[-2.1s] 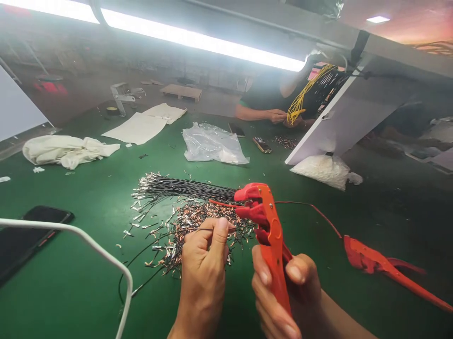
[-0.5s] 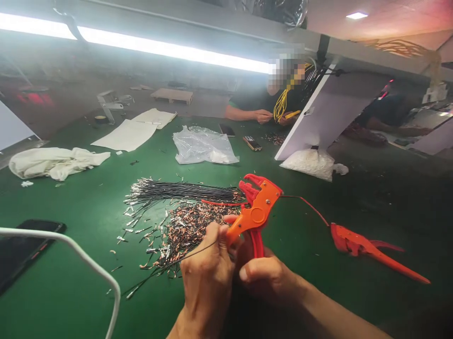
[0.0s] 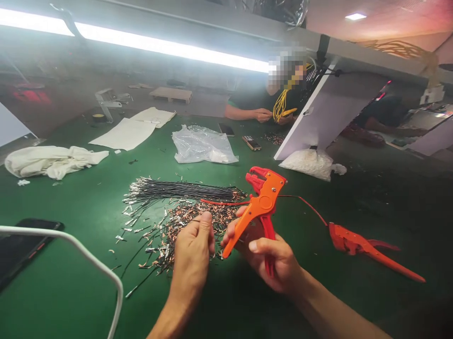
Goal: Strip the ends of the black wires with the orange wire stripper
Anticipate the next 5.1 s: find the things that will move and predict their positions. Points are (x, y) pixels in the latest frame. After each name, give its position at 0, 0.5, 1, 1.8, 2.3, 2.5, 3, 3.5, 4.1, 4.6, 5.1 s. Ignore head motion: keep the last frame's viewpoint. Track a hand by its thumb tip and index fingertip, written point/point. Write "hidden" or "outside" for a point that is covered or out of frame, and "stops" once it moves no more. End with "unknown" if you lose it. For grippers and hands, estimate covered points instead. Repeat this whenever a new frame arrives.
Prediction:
orange wire stripper: (261, 207) (253, 212) (244, 216) (244, 216) (244, 222) (243, 222) (241, 225) (240, 227) (234, 234) (234, 234) (235, 239)
thin black wire: (180, 223) (183, 228) (169, 216) (152, 202) (164, 210) (166, 213) (166, 199) (160, 196) (160, 200) (160, 200) (164, 201)
left hand: (214, 209)/(213, 240) (226, 217)/(232, 230) (204, 206)/(206, 213) (184, 192)/(185, 202) (196, 204)/(198, 213) (199, 207)/(203, 211) (192, 193)/(197, 196) (177, 193)/(185, 190) (185, 197)/(187, 198) (189, 199)/(189, 202) (191, 198)/(192, 205)

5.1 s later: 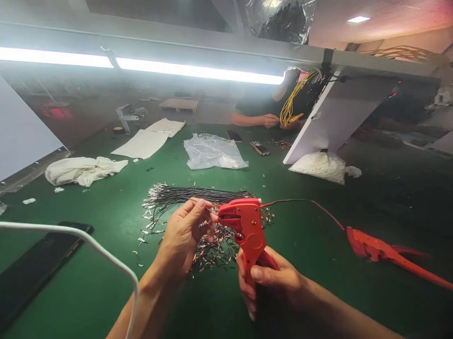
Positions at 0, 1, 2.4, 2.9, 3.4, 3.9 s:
orange wire stripper: (252, 240) (250, 240) (253, 237) (253, 238) (252, 236) (269, 216)
left hand: (211, 201)/(210, 208) (211, 200)/(211, 216) (209, 201)/(207, 208) (208, 203)/(212, 206) (216, 205)/(215, 206) (224, 210)/(217, 210)
right hand: (254, 274)/(246, 277) (250, 271)/(238, 271) (254, 273)/(240, 270) (255, 275)/(239, 271) (256, 275)/(240, 270) (262, 247)/(249, 236)

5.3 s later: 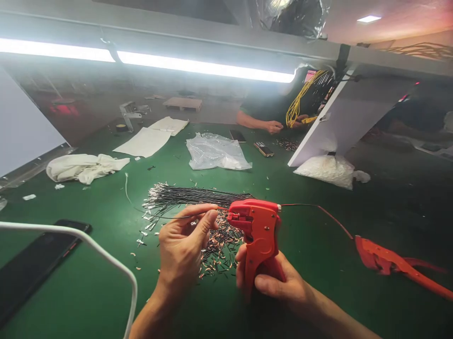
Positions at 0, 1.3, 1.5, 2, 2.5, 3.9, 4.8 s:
orange wire stripper: (261, 245) (261, 244) (262, 246) (264, 244) (263, 242) (250, 250) (250, 250)
thin black wire: (177, 218) (187, 219) (188, 219) (187, 220) (188, 219) (207, 235) (215, 247)
left hand: (218, 213)/(214, 208) (222, 214)/(221, 214) (223, 215)/(222, 216) (224, 214)/(222, 216) (222, 213)/(221, 216) (237, 230)/(240, 230) (245, 237)/(250, 240)
right hand: (258, 285)/(239, 262) (257, 284)/(242, 271) (259, 287)/(246, 278) (259, 283)/(253, 282) (261, 273)/(254, 282) (255, 239)/(252, 227) (254, 234)/(250, 237)

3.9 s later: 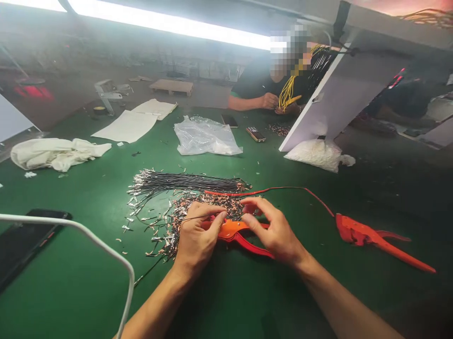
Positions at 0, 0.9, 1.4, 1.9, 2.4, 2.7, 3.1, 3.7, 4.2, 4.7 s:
orange wire stripper: (235, 232) (235, 232) (235, 232) (235, 232) (230, 230) (229, 231) (259, 191) (244, 201) (242, 208) (235, 216)
thin black wire: (193, 218) (202, 230) (201, 230) (196, 219) (164, 214) (165, 218) (168, 230) (198, 279) (170, 229) (181, 232)
left hand: (223, 213)/(227, 213) (232, 219)/(236, 222) (231, 218)/(235, 224) (224, 211)/(223, 214) (195, 198)/(194, 198) (197, 200)/(198, 201) (201, 206)/(203, 206) (233, 226)/(241, 228) (203, 204)/(206, 207) (213, 208)/(216, 217)
right hand: (241, 220)/(239, 209) (241, 216)/(238, 219) (241, 213)/(237, 215) (243, 206)/(235, 208) (252, 254)/(245, 225) (258, 249)/(258, 242) (262, 233)/(244, 207) (249, 245)/(232, 212) (245, 251)/(232, 222) (234, 256)/(223, 235)

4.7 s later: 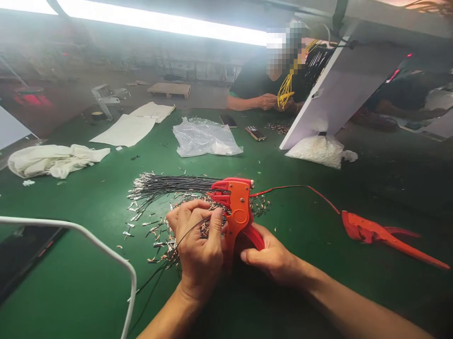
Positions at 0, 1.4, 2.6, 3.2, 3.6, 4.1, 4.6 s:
orange wire stripper: (239, 218) (258, 200) (263, 198) (253, 207) (256, 198) (257, 200) (247, 220)
thin black wire: (184, 236) (207, 235) (189, 222) (178, 237) (221, 303) (198, 234) (155, 215)
left hand: (215, 211)/(219, 220) (241, 225)/(243, 235) (223, 213)/(225, 219) (216, 216)/(220, 220) (262, 247)/(272, 254) (221, 220)/(226, 220) (194, 193)/(193, 204)
right hand: (240, 260)/(228, 238) (248, 223)/(245, 216) (250, 229)/(247, 216) (245, 233)/(236, 220) (250, 219)/(240, 208) (260, 250)/(240, 215) (249, 266)/(230, 240)

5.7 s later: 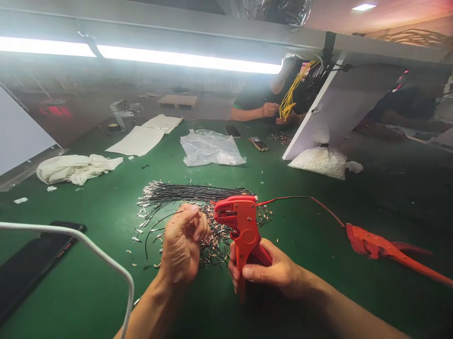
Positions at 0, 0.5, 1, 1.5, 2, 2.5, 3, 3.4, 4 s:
orange wire stripper: (247, 238) (247, 239) (250, 231) (250, 230) (270, 207) (234, 251) (243, 248) stops
thin black wire: (166, 218) (166, 218) (170, 220) (175, 217) (177, 217) (177, 229) (201, 229) (207, 237) (205, 239)
left hand: (200, 204)/(194, 225) (201, 206)/(196, 224) (207, 203)/(206, 224) (208, 205)/(208, 220) (209, 208)/(209, 219) (212, 214)/(212, 225) (235, 228)/(234, 239) (240, 231)/(237, 243) (236, 230)/(235, 246)
right hand: (246, 275)/(234, 262) (247, 277)/(242, 276) (243, 254)/(247, 259) (258, 259)/(240, 259) (260, 220)/(260, 217) (242, 266)/(241, 239) (250, 228)/(244, 221) (251, 228)/(249, 234) (251, 224)/(254, 233)

